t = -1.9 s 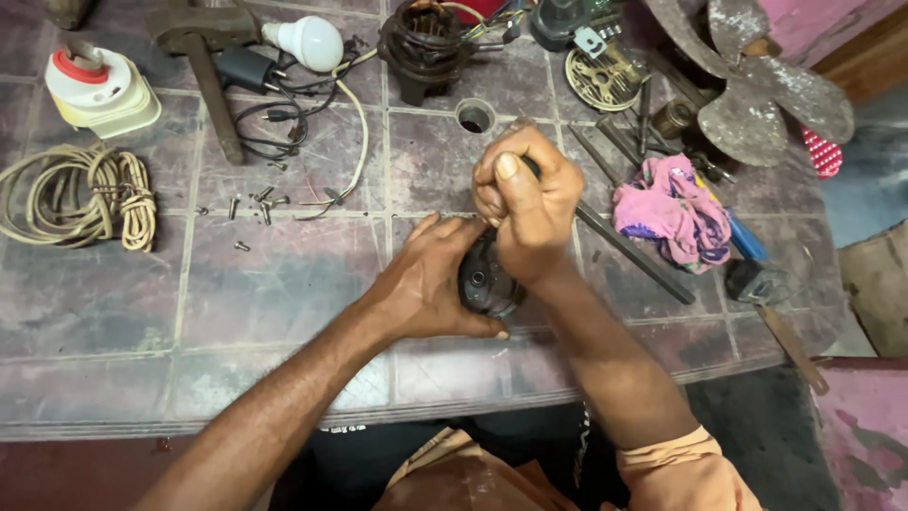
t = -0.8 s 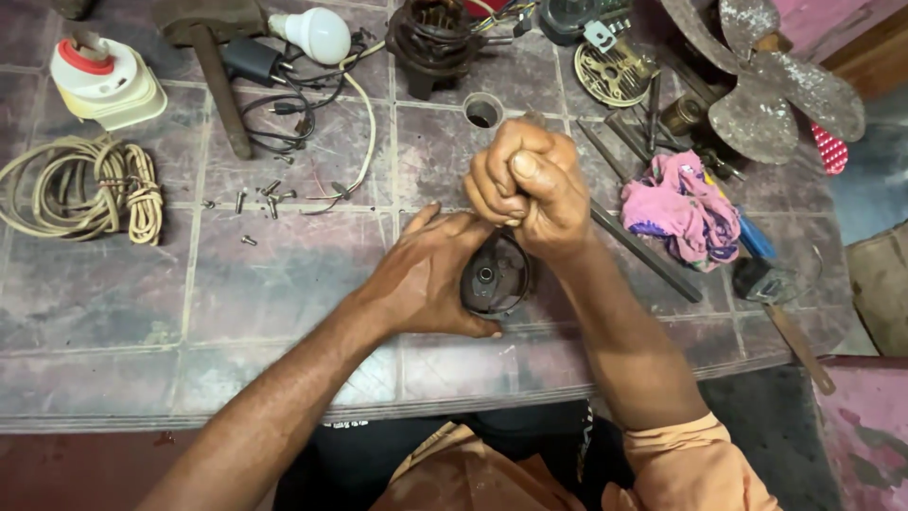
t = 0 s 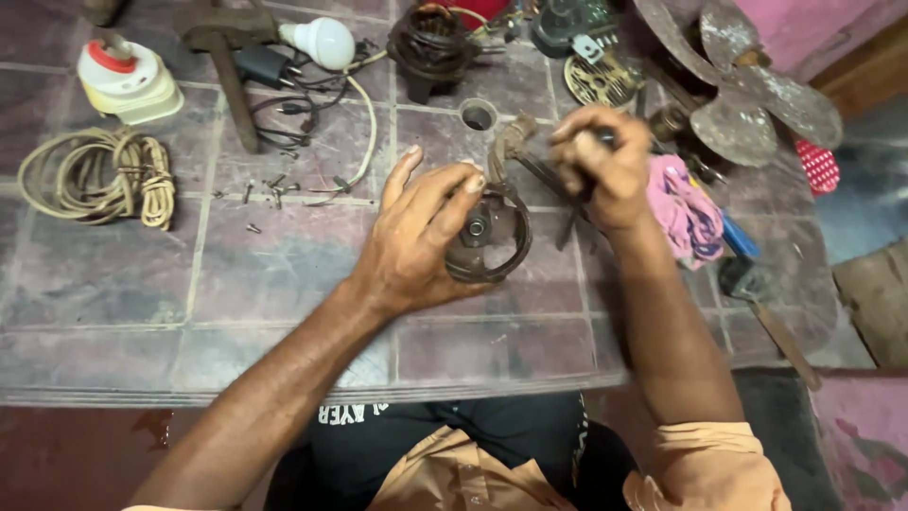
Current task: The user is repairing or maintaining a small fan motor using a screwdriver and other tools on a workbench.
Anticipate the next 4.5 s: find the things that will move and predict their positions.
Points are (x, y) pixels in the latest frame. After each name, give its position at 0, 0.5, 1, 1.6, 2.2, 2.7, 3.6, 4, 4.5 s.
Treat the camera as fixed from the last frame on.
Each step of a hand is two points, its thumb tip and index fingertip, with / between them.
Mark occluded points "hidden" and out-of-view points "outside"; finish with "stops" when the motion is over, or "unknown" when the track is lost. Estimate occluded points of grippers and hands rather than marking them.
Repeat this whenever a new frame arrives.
dark round metal motor end cover: (488, 234) (468, 204) (454, 193) (437, 192) (449, 198) (447, 200) (447, 200) (446, 199) (445, 192)
black-handled screwdriver: (587, 177) (516, 216) (536, 252) (607, 213) (598, 183) (577, 173) (575, 173) (584, 175) (593, 168)
left hand: (491, 284)/(482, 182) (497, 252)/(437, 145) (494, 241)/(431, 141) (377, 158)/(473, 170) (393, 163)/(480, 174) (386, 160)/(489, 185) (387, 161)/(487, 185) (389, 160)/(488, 181) (410, 179)/(471, 171)
right hand: (582, 141)/(562, 135) (497, 234)/(471, 194) (517, 217)/(491, 197) (679, 145)/(661, 146) (686, 142)/(665, 139) (645, 138)/(644, 136) (633, 141)/(645, 130) (642, 145)/(652, 132) (655, 142)/(665, 133)

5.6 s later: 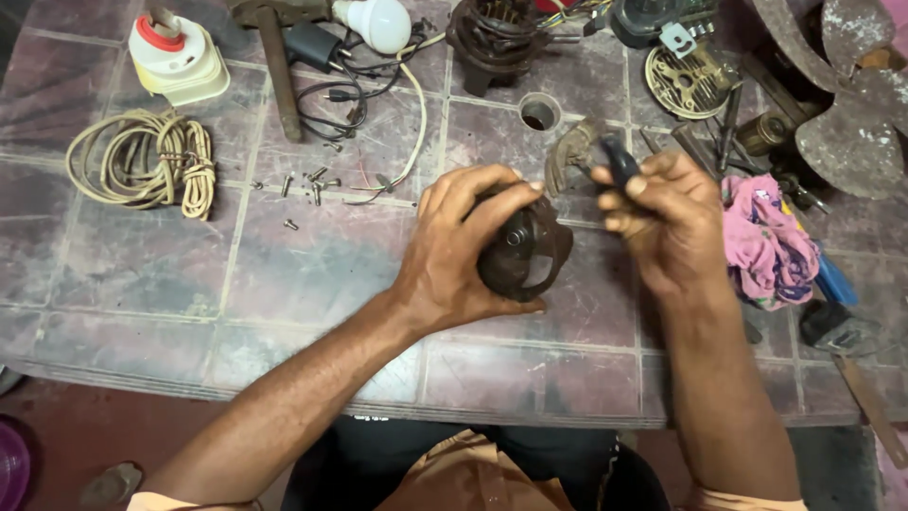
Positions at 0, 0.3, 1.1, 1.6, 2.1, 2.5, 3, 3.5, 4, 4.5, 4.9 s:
dark round metal motor end cover: (524, 247) (525, 256) (514, 232) (507, 229) (510, 229) (504, 227) (433, 143) (236, 45) (271, 104) (265, 119) (265, 119)
black-handled screwdriver: (613, 159) (634, 170) (617, 172) (620, 204) (602, 212) (569, 201) (624, 154) (636, 161) (644, 162) (674, 173) (615, 209)
left hand: (536, 311)/(537, 192) (529, 294)/(551, 224) (539, 307)/(508, 147) (526, 266)/(516, 162) (523, 260)/(522, 173) (531, 274)/(509, 159) (399, 174)/(413, 104) (272, 131)/(184, 26) (289, 173)/(248, 46) (324, 239)/(262, 135) (464, 308)/(496, 215)
right hand: (636, 179)/(642, 165) (606, 222)/(584, 212) (557, 218)/(558, 216) (541, 239)/(545, 227) (550, 241)/(548, 225) (552, 237)/(552, 221) (606, 184)/(603, 173) (614, 181)/(614, 176) (616, 181)/(618, 179) (640, 179)/(640, 178) (589, 204)/(599, 189)

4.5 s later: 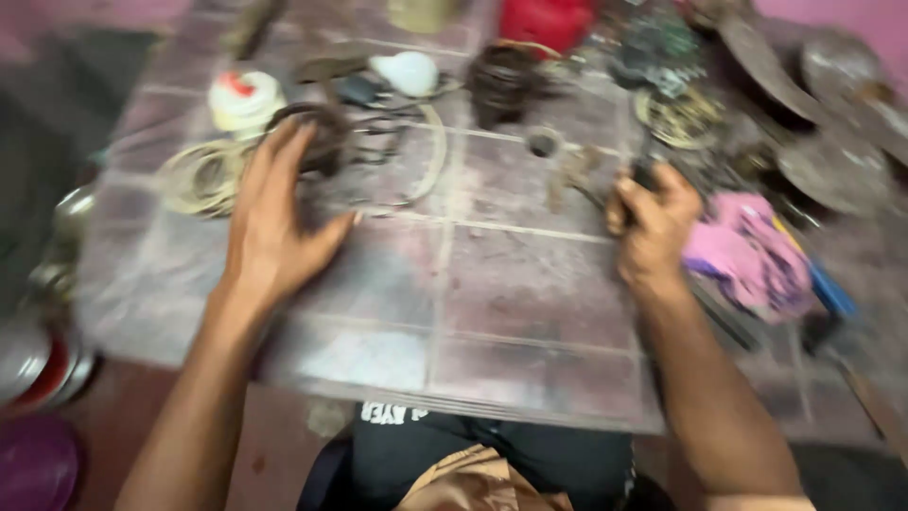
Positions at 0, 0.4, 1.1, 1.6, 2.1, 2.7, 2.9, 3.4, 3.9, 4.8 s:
black-handled screwdriver: (643, 163) (600, 204) (579, 216) (572, 217) (572, 217) (572, 217) (572, 217) (572, 217) (572, 217) (650, 183)
small metal fan gearbox with shaft: (794, 211) (794, 211) (794, 211) (798, 219) (802, 227) (836, 234) (790, 230) (563, 227) (524, 196) (515, 191)
left hand: (348, 216)/(308, 123) (462, 281)/(490, 198) (531, 222)/(542, 179) (525, 227)/(535, 188) (534, 237)/(539, 193) (533, 231)/(537, 187) (532, 226)/(533, 184) (523, 255)/(531, 187) (537, 231)/(534, 173) (510, 214)/(507, 159)
right hand: (624, 181)/(624, 180) (584, 207)/(593, 195) (575, 239)/(581, 222) (757, 188)/(774, 172) (800, 217)/(847, 188) (862, 237)/(871, 230) (818, 245)/(822, 203) (588, 220)/(583, 187) (573, 230)/(566, 197) (703, 177)/(717, 156)

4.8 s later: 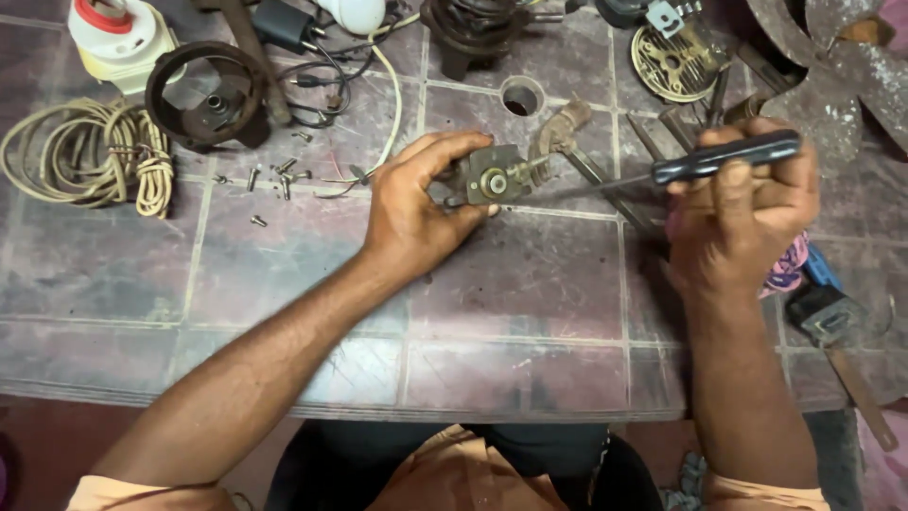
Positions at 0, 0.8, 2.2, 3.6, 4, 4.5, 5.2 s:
black-handled screwdriver: (660, 173) (678, 164) (563, 243) (564, 254) (561, 258) (564, 257) (567, 245)
small metal fan gearbox with shaft: (495, 176) (510, 223) (459, 184) (473, 188) (470, 190) stops
left hand: (490, 205)/(486, 140) (512, 261)/(531, 194) (462, 232)/(477, 150) (470, 240)/(490, 159) (468, 241)/(486, 159) (467, 240)/(484, 157) (470, 240)/(474, 155)
right hand: (725, 168)/(740, 137) (746, 158)/(739, 164) (577, 257)/(576, 239) (587, 262)/(555, 245) (565, 271)/(547, 255) (570, 264)/(576, 236) (593, 243)/(580, 237)

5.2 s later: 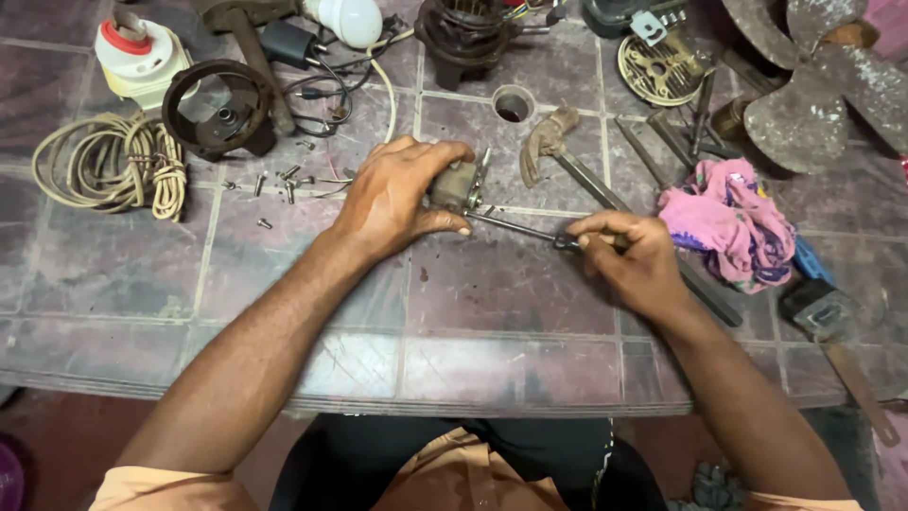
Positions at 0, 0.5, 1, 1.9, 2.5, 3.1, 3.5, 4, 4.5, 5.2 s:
black-handled screwdriver: (559, 240) (558, 242) (559, 242) (560, 242) (589, 221) (577, 230) (583, 223) (631, 195) (630, 196) (607, 218)
small metal fan gearbox with shaft: (457, 185) (455, 184) (456, 186) (457, 186) (456, 186) (456, 187) (456, 190) (484, 193) (485, 199) (460, 174)
left hand: (464, 237)/(464, 155) (464, 236)/(467, 154) (464, 238)/(467, 156) (466, 238)/(471, 158) (468, 228)/(469, 157) (460, 222)/(470, 156) (459, 224)/(471, 159) (483, 236)/(478, 154) (483, 248)/(480, 162) (479, 219)/(456, 146)
right hand: (586, 237)/(573, 233) (578, 244)/(566, 233) (575, 246)/(567, 235) (580, 246)/(563, 236) (603, 231)/(606, 212) (590, 242)/(593, 228) (595, 236)/(601, 220) (644, 211)/(653, 203) (643, 214)/(655, 204) (623, 224)/(629, 217)

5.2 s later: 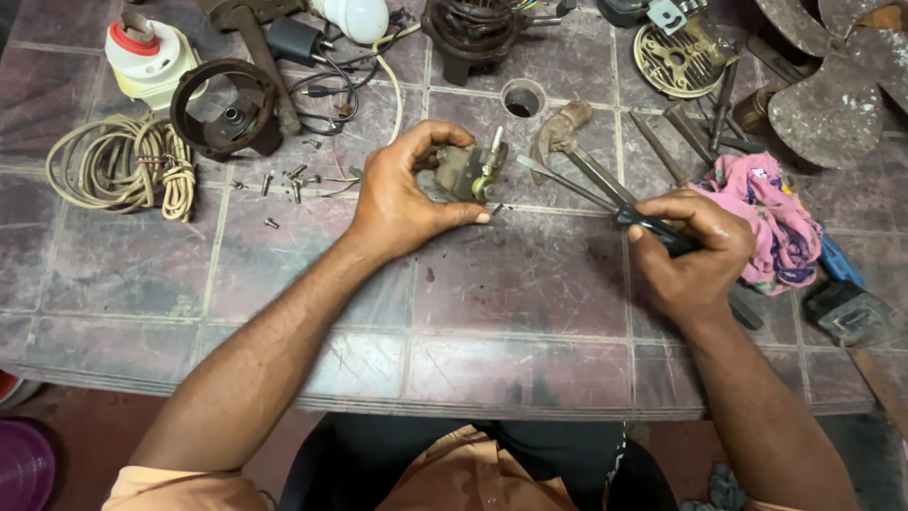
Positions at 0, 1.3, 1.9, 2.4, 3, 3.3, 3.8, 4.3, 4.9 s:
black-handled screwdriver: (621, 214) (592, 223) (580, 230) (575, 233) (573, 232) (572, 234) (567, 236) (563, 233) (562, 240)
small metal fan gearbox with shaft: (468, 170) (466, 183) (463, 184) (460, 179) (460, 181) (459, 179) (455, 181) stops
left hand: (488, 216)/(464, 141) (471, 220)/(474, 153) (469, 219)/(473, 152) (481, 216)/(465, 149) (478, 211)/(463, 147) (475, 212)/(461, 143) (473, 233)/(466, 115) (405, 151)/(413, 141) (414, 150)/(412, 152)
right hand: (638, 221)/(644, 213) (610, 235)/(611, 220) (599, 237)/(597, 226) (595, 238)/(584, 227) (582, 247)/(579, 223) (588, 238)/(571, 223) (572, 250)/(568, 230) (575, 244)/(566, 221) (572, 251)/(564, 227)

